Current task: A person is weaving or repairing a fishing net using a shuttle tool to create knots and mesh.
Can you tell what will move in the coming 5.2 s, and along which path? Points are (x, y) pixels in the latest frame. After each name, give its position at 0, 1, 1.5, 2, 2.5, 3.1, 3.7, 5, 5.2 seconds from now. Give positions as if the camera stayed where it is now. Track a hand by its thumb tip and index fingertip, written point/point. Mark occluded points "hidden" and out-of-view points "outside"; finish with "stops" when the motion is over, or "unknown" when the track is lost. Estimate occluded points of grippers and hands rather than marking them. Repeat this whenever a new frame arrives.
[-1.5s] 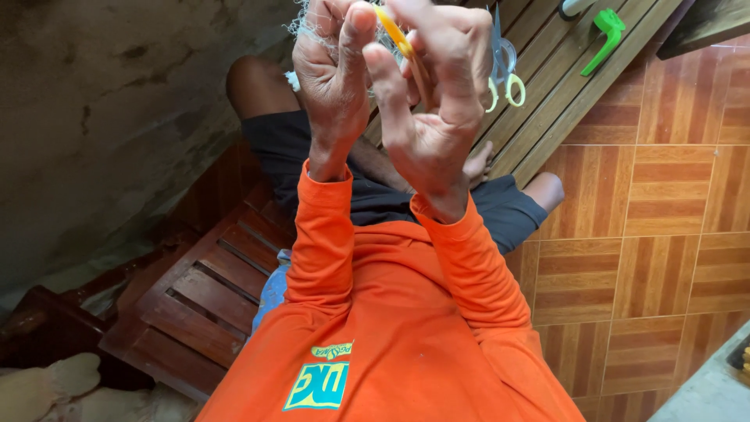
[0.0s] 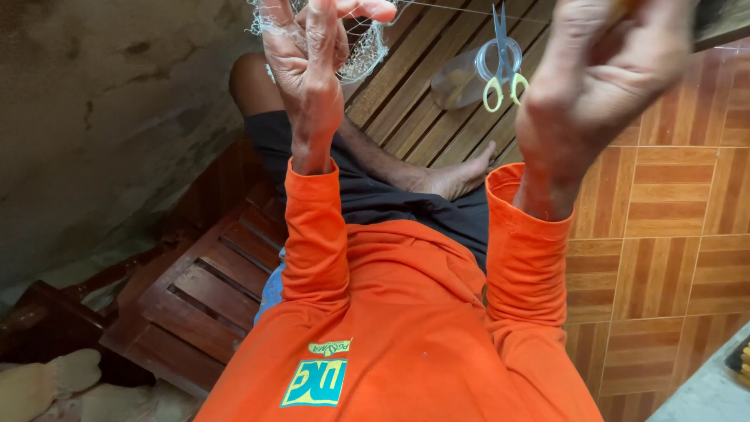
yellow netting shuttle: (621, 12) (514, 104) (488, 107) (534, 83) (510, 85) (403, 69) (381, 105) (373, 104) (375, 107)
white fishing net: (361, 47) (365, 46) (370, 37) (362, 22) (379, 22) (386, 1) outside outside outside
left hand: (320, 6)/outside (314, 1)/outside outside outside outside outside outside outside outside
right hand: outside/(593, 12) (450, 69)/(438, 67) (443, 75)/(434, 63) (573, 53)/(536, 4) (517, 79)/(483, 44) (386, 73)/(392, 57) (482, 96)/(488, 68) (491, 97)/(505, 80) (495, 99)/(510, 71)

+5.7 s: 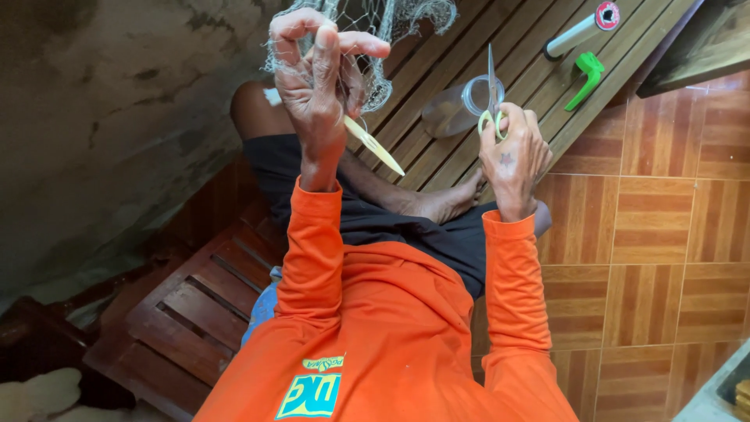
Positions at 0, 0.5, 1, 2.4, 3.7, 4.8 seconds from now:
yellow netting shuttle: (367, 138) (380, 149) (382, 146) (397, 157) (393, 153) (391, 153)
white fishing net: (381, 19) (396, 14) outside outside outside outside
scissors with pale yellow handles: (491, 103) (501, 106) (461, 106) (444, 107) (487, 93) (488, 90)
left hand: (322, 36)/(327, 41) (343, 40)/(343, 45) (340, 38)/(342, 33) (365, 49)/(364, 45) (361, 50)/(361, 48) (358, 47)/(360, 45)
right hand: (494, 124)/(497, 117) (480, 144)/(491, 113) (450, 143)/(479, 103) (433, 134)/(454, 98) (486, 118)/(497, 96) (476, 110)/(505, 88)

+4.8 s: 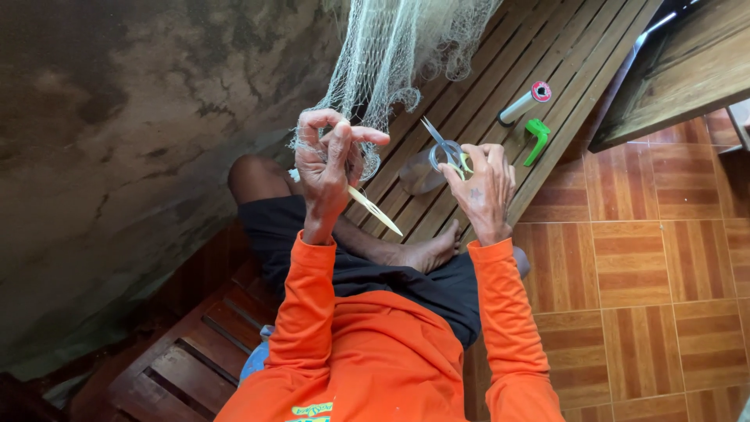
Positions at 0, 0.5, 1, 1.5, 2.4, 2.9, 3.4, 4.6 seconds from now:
yellow netting shuttle: (368, 205) (374, 207) (396, 195) (433, 128) (444, 116) (440, 113) (434, 112) (422, 117)
white fishing net: (384, 59) (389, 61) (374, 54) (382, 60) (371, 69) (382, 68) (367, 70) (363, 71)
left hand: (337, 126)/(338, 124) (348, 128)/(349, 126) (335, 124)/(335, 122) (343, 127)/(343, 126) (276, 93)/(288, 90) (330, 100)/(336, 114) (300, 91)/(308, 101) (304, 108)/(329, 127)
right hand: (441, 169)/(463, 150) (441, 151)/(435, 130) (383, 198)/(373, 178) (420, 127)/(397, 121) (420, 106)/(414, 108) (415, 102)/(411, 109) (404, 103)/(403, 108) (388, 113)/(384, 114)

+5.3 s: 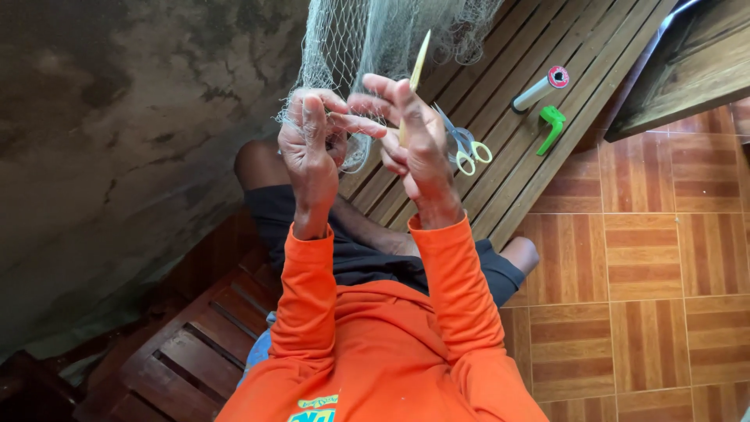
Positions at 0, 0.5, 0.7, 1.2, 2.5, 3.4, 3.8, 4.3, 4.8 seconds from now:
yellow netting shuttle: (412, 88) (439, 103) (449, 100) (452, 98) (442, 97) (436, 96) (424, 104) (389, 123) (385, 116)
white fishing net: (363, 49) (356, 65) (358, 66) (356, 71) (360, 66) (359, 66) (353, 60) (344, 59) (349, 64)
left hand: (307, 101)/(338, 115) (301, 100)/(315, 107) (290, 101)/(302, 107) (295, 102)/(305, 106) (289, 100)/(307, 106) (286, 104)/(302, 107) (279, 107)/(295, 115) (274, 109)/(290, 117) (282, 110)/(298, 118)
right hand: (405, 91)/(368, 86) (404, 98)/(400, 104) (411, 97)/(407, 101) (417, 94)/(412, 100) (404, 98)/(402, 105) (400, 99)/(396, 105) (426, 116)/(395, 108) (395, 128)/(394, 129) (394, 126)/(386, 126)

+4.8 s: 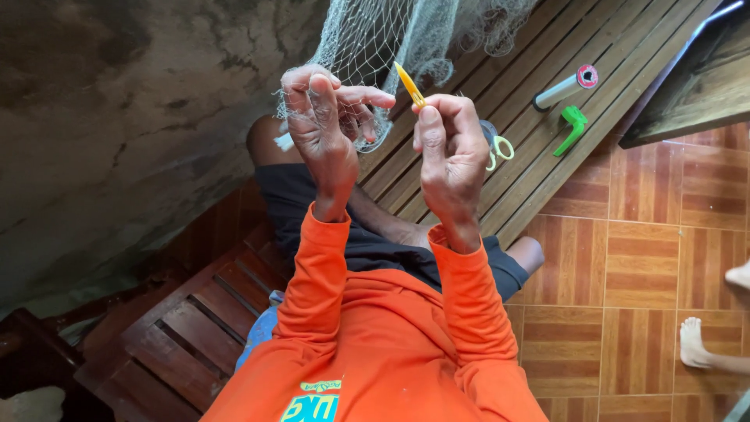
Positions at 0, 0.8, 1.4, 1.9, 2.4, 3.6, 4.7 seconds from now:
yellow netting shuttle: (420, 102) (417, 102) (423, 89) (442, 67) (420, 53) (452, 24) (404, 111)
white fishing net: (387, 42) (396, 43) (419, 38) (386, 61) (443, 59) (443, 59) (457, 56)
left hand: (315, 86)/(329, 96) (331, 84)/(345, 95) (378, 84)/(380, 98) (301, 110)/(318, 119) (429, 68)/(411, 50) (421, 28)/(428, 14) (429, 118)/(439, 102)
right hand: (429, 113)/(419, 113) (430, 108)/(437, 94) (415, 104)/(448, 50) (448, 79)/(440, 69) (426, 65)/(421, 59) (499, 99)/(487, 87) (470, 108)/(461, 99)

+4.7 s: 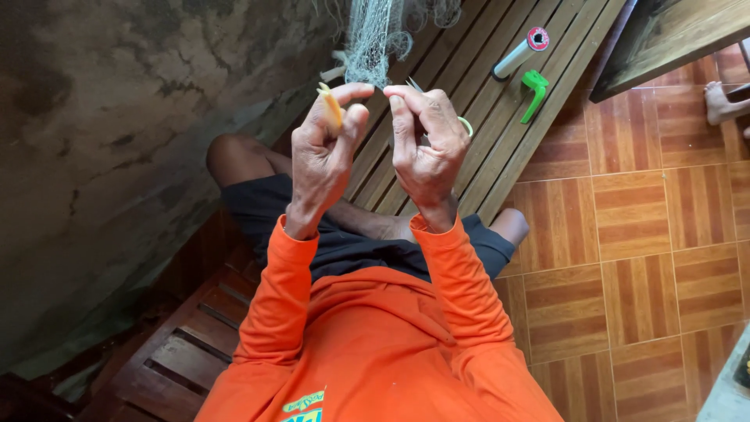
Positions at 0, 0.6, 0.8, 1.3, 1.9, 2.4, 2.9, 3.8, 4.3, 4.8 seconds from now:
yellow netting shuttle: (334, 108) (354, 127) (356, 131) (338, 141) (314, 142) (327, 163) (308, 112) (310, 126) (296, 151) (327, 170)
white fishing net: (375, 42) (387, 42) (381, 41) (372, 40) (364, 43) (362, 40) (377, 33) (387, 67) (374, 55) (358, 76)
left hand: (361, 110)/(368, 93) (374, 115)/(400, 94) (367, 113)/(390, 94) (365, 106)/(372, 93) (357, 107)/(365, 96) (363, 122)/(367, 118) (348, 105)/(362, 115) (360, 142)/(362, 168) (344, 136)/(356, 152) (350, 140)/(353, 152)
right hand: (397, 93)/(385, 86) (382, 116)/(376, 115) (393, 114)/(382, 111) (402, 111)/(395, 108) (429, 103)/(418, 100) (364, 99)/(361, 103) (374, 110)/(354, 100) (410, 130)/(405, 126) (371, 126)/(355, 119) (358, 130)/(353, 129)

